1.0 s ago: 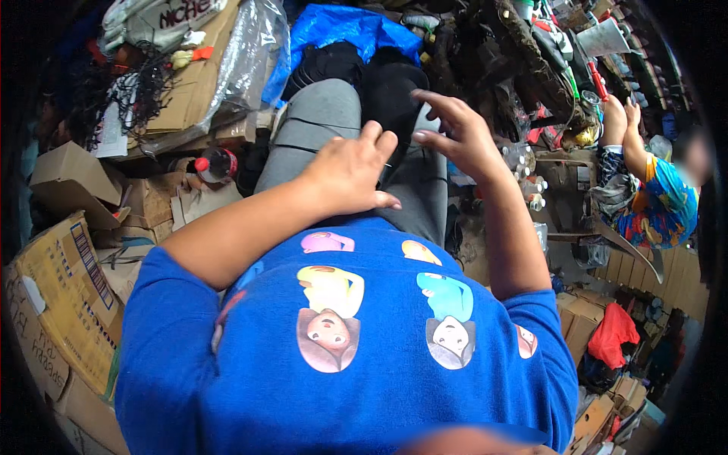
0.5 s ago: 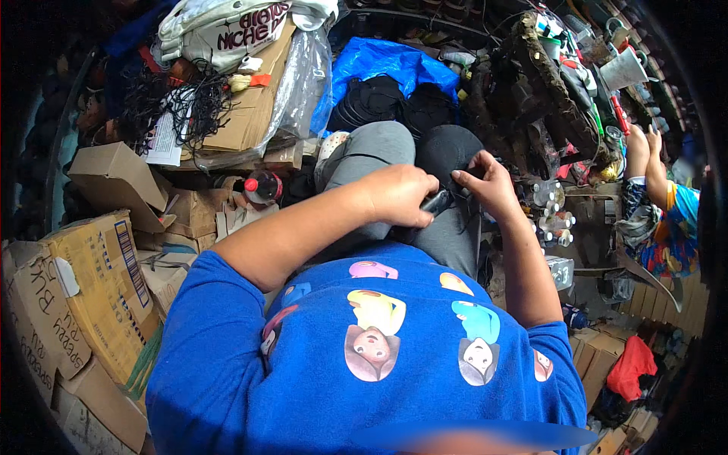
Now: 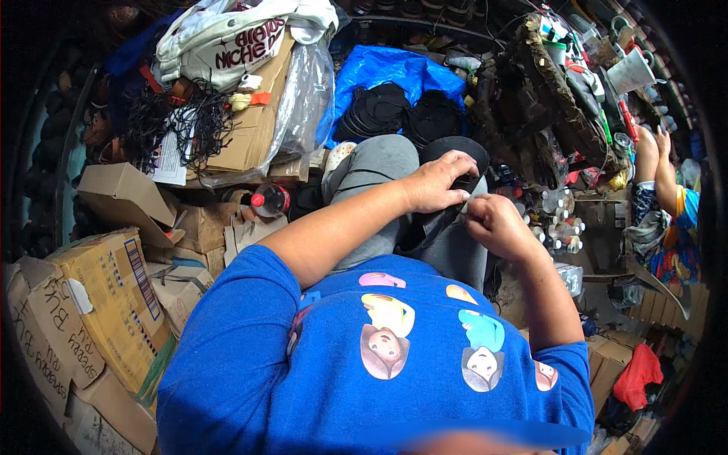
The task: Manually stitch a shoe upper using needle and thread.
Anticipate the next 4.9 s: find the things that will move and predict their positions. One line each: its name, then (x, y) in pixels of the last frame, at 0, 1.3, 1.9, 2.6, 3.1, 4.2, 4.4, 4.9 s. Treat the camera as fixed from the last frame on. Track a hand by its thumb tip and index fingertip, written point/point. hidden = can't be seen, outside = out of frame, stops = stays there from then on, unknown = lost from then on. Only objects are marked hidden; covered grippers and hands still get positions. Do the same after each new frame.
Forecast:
left hand: (461, 199)/(473, 175) (441, 189)/(465, 182) (418, 181)/(436, 157) (413, 187)/(426, 182) (418, 188)/(433, 186) (434, 181)/(431, 176) (429, 183)/(427, 178) (421, 198)/(438, 183)
right hand: (466, 221)/(475, 220) (473, 207)/(465, 196) (466, 210)/(462, 198) (476, 223)/(457, 202) (482, 209)/(459, 197) (466, 211)/(457, 192) stops

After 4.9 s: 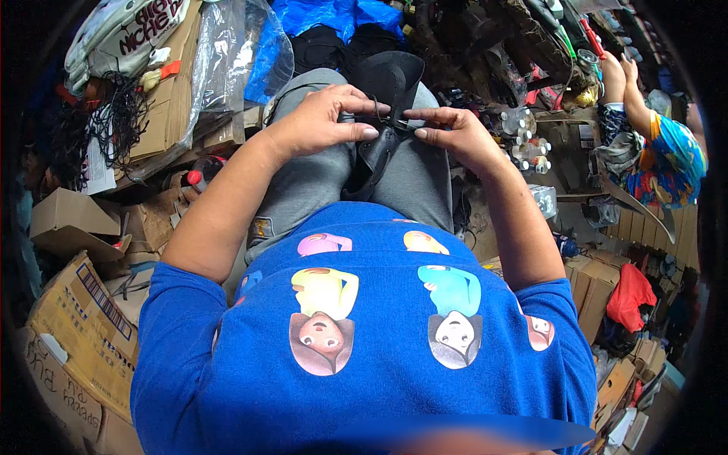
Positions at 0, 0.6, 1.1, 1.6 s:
black stitching thread: (398, 124) (395, 124) (405, 130) (419, 136)
left hand: (364, 130)/(381, 111) (388, 127)/(387, 118) (370, 119)/(373, 114) (378, 118)/(384, 115)
right hand: (416, 137)/(405, 117) (401, 129)/(402, 120) (421, 139)/(428, 137) (451, 154)/(455, 157)

